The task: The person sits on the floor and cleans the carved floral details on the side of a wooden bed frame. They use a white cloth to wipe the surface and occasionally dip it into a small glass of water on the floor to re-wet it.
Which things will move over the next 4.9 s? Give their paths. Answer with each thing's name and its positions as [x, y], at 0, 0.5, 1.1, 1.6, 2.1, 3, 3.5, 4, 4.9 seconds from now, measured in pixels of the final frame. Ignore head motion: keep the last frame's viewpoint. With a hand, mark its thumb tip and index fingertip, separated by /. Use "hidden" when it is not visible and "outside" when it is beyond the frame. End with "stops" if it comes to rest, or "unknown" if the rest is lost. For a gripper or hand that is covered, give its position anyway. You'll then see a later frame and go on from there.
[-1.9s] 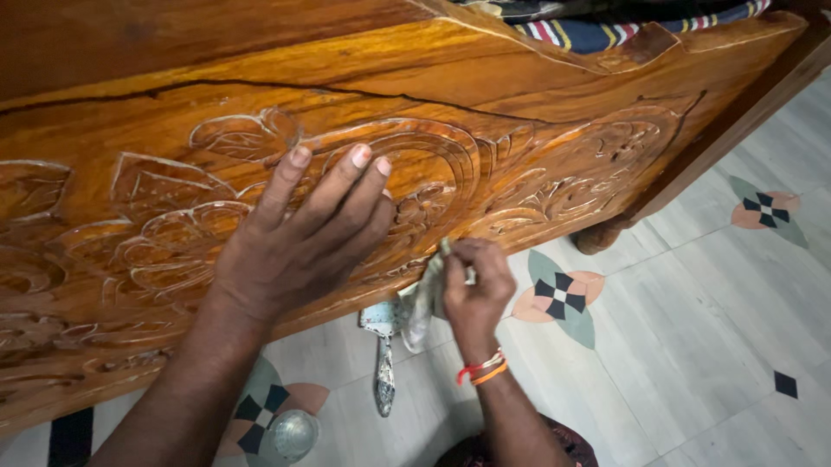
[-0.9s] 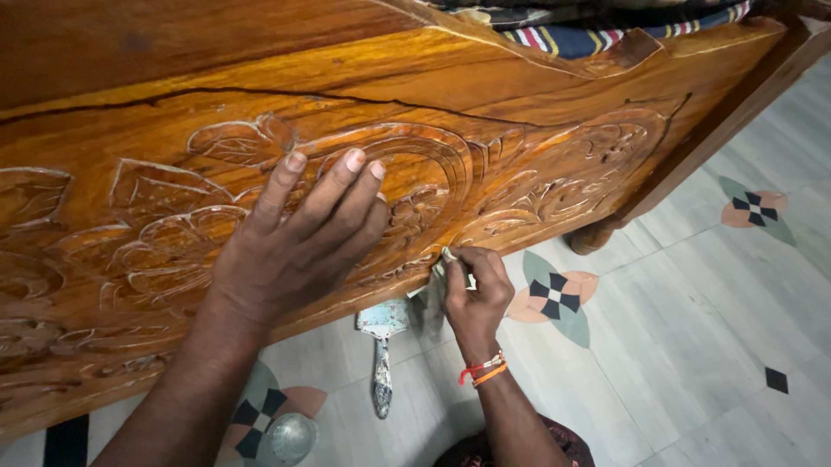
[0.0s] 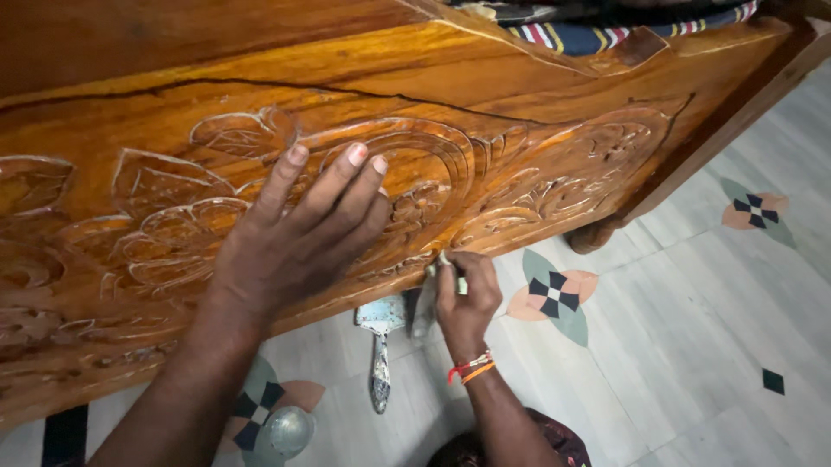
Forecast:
white cloth: [427, 298] [413, 307] [410, 317] [412, 309] [425, 302] [395, 309] [414, 296] [405, 295] [421, 295]
right hand: [448, 261]/[450, 253] [443, 266]/[444, 259] [434, 271]/[435, 265] [432, 273]/[433, 266] [459, 262]/[460, 258] [414, 275]/[410, 265] [429, 269]/[421, 257] [423, 273]/[416, 259] [433, 270]/[429, 259]

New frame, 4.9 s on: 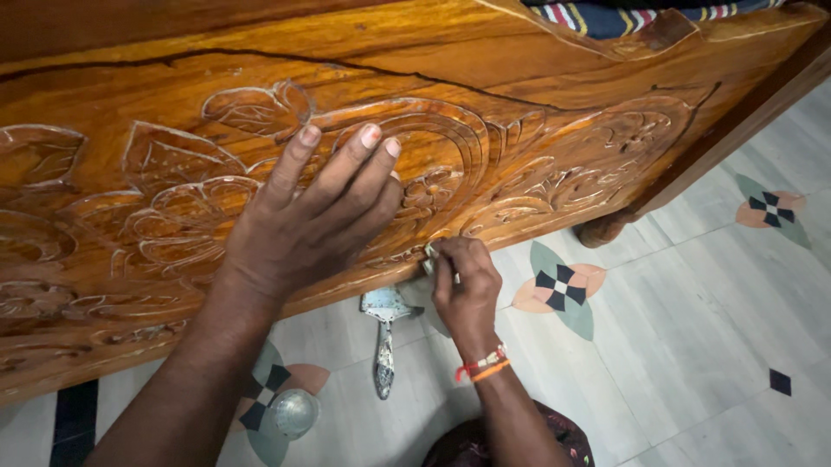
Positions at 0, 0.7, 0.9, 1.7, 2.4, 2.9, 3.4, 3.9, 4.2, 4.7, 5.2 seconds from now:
white cloth: [431, 283] [429, 411] [407, 445] outside outside [450, 462] [486, 406] [350, 322] [251, 354] [270, 336] [262, 346]
left hand: [386, 199]/[383, 178] [404, 406]/[409, 383] outside/[396, 461] outside outside [438, 431]/[437, 431] [360, 459]/[356, 446] [193, 366]/[192, 355] [195, 341]/[190, 330] stops
right hand: [444, 258]/[440, 247] [422, 390]/[418, 381] [406, 456]/[401, 448] outside outside [456, 460]/[452, 452] [488, 383]/[474, 368] [351, 302]/[357, 279] [258, 270]/[266, 260] [267, 270]/[280, 267] [267, 272]/[279, 274]

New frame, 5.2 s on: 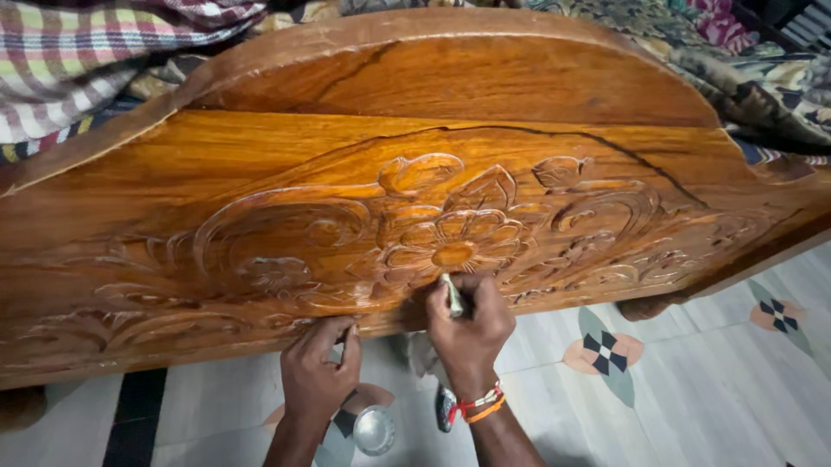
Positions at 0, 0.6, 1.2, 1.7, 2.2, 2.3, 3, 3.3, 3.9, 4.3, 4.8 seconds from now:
white cloth: [431, 342] [427, 342] [423, 348] [425, 346] [433, 350] [425, 356] [431, 362] [425, 357] stops

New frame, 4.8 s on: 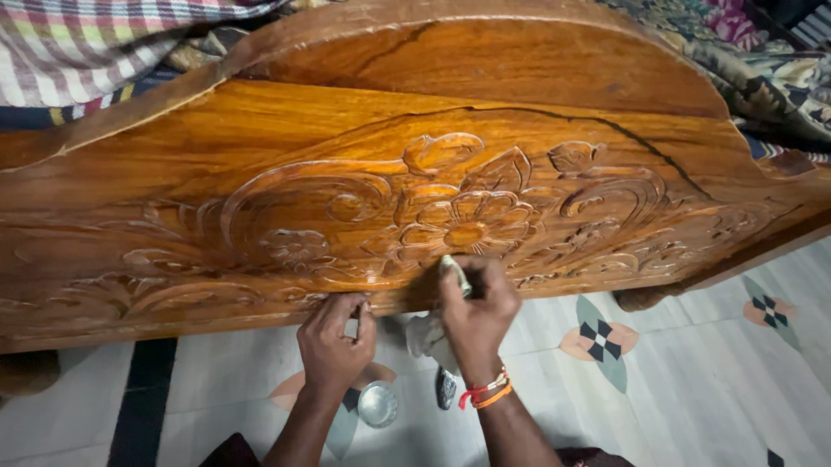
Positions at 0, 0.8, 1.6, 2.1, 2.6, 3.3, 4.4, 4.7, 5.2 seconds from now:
white cloth: [430, 331] [429, 332] [423, 333] [412, 339] [447, 342] [481, 423] [600, 292] [562, 336] [537, 332]
left hand: [365, 307]/[363, 300] [365, 307]/[363, 299] [365, 308]/[362, 299] [364, 309]/[361, 298] [368, 307]/[365, 300] [469, 394]/[470, 381] [559, 236]/[595, 209] [520, 294]/[543, 271] [536, 260]/[558, 245]
right hand: [449, 265]/[457, 264] [451, 263]/[458, 262] [445, 267]/[450, 264] [426, 268]/[433, 271] [466, 295]/[469, 294] [500, 411]/[500, 391] [508, 416]/[504, 409] [499, 417]/[495, 413] [499, 418]/[494, 411]

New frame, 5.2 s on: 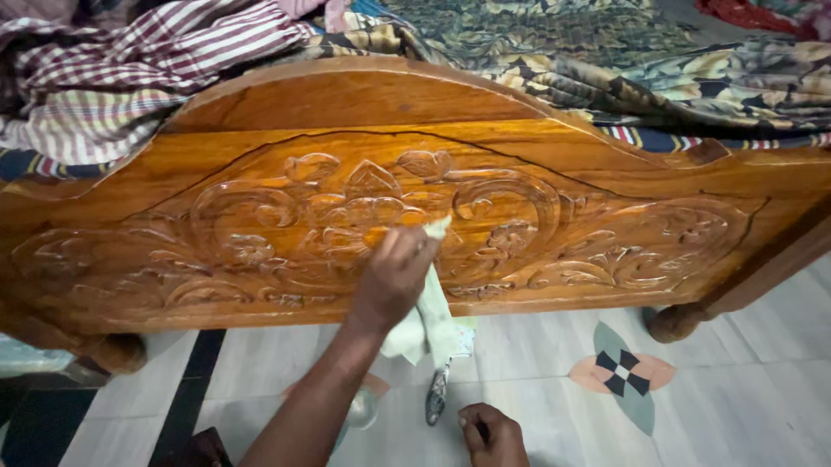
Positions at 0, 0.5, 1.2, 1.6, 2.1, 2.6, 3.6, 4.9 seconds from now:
white cloth: [425, 311] [443, 305] [451, 320] [465, 320] [451, 317] [475, 326] [479, 343] [440, 447]
left hand: [427, 253]/[438, 239] [443, 244]/[459, 226] [469, 269]/[480, 255] [458, 291]/[472, 277] [452, 266]/[468, 244] [453, 307]/[469, 288] [457, 334]/[466, 322] [428, 431]/[431, 393]
right hand: [466, 423]/[463, 417] [466, 417]/[464, 412] [510, 393]/[502, 391] [503, 398]/[498, 394] [499, 400]/[492, 392] [497, 402]/[490, 394] [486, 398]/[484, 393] [433, 436]/[441, 427]

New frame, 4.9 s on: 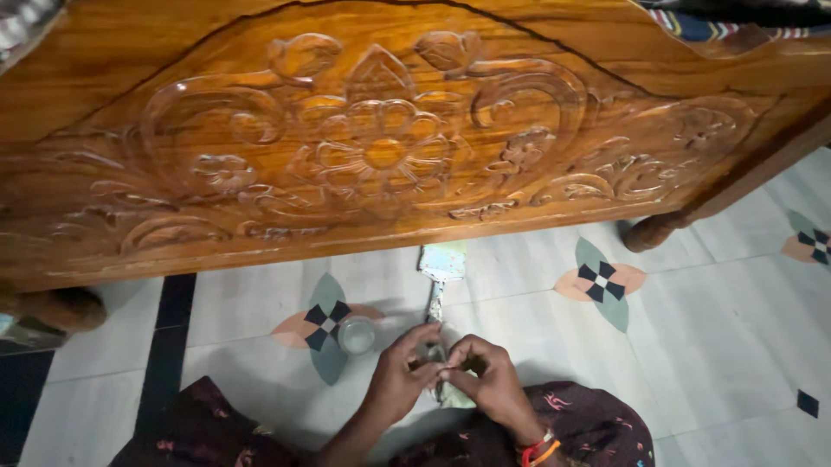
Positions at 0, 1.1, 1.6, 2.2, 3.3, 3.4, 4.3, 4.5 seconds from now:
white cloth: [452, 384] [459, 370] [461, 360] [443, 377] [460, 321] [469, 311] [457, 267] [456, 265]
left hand: [436, 369]/[435, 332] [427, 363]/[422, 353] [430, 358]/[429, 337] [419, 367]/[418, 362] [390, 280]/[392, 259] [347, 229]/[358, 206] [340, 129]/[351, 120] [338, 134]/[351, 120]
right hand: [444, 374]/[452, 365] [396, 352]/[375, 334] [363, 343]/[354, 333] [423, 264]/[413, 246] [469, 306]/[470, 294] [487, 279]/[483, 262] [468, 243]/[465, 223] [439, 246]/[432, 226]

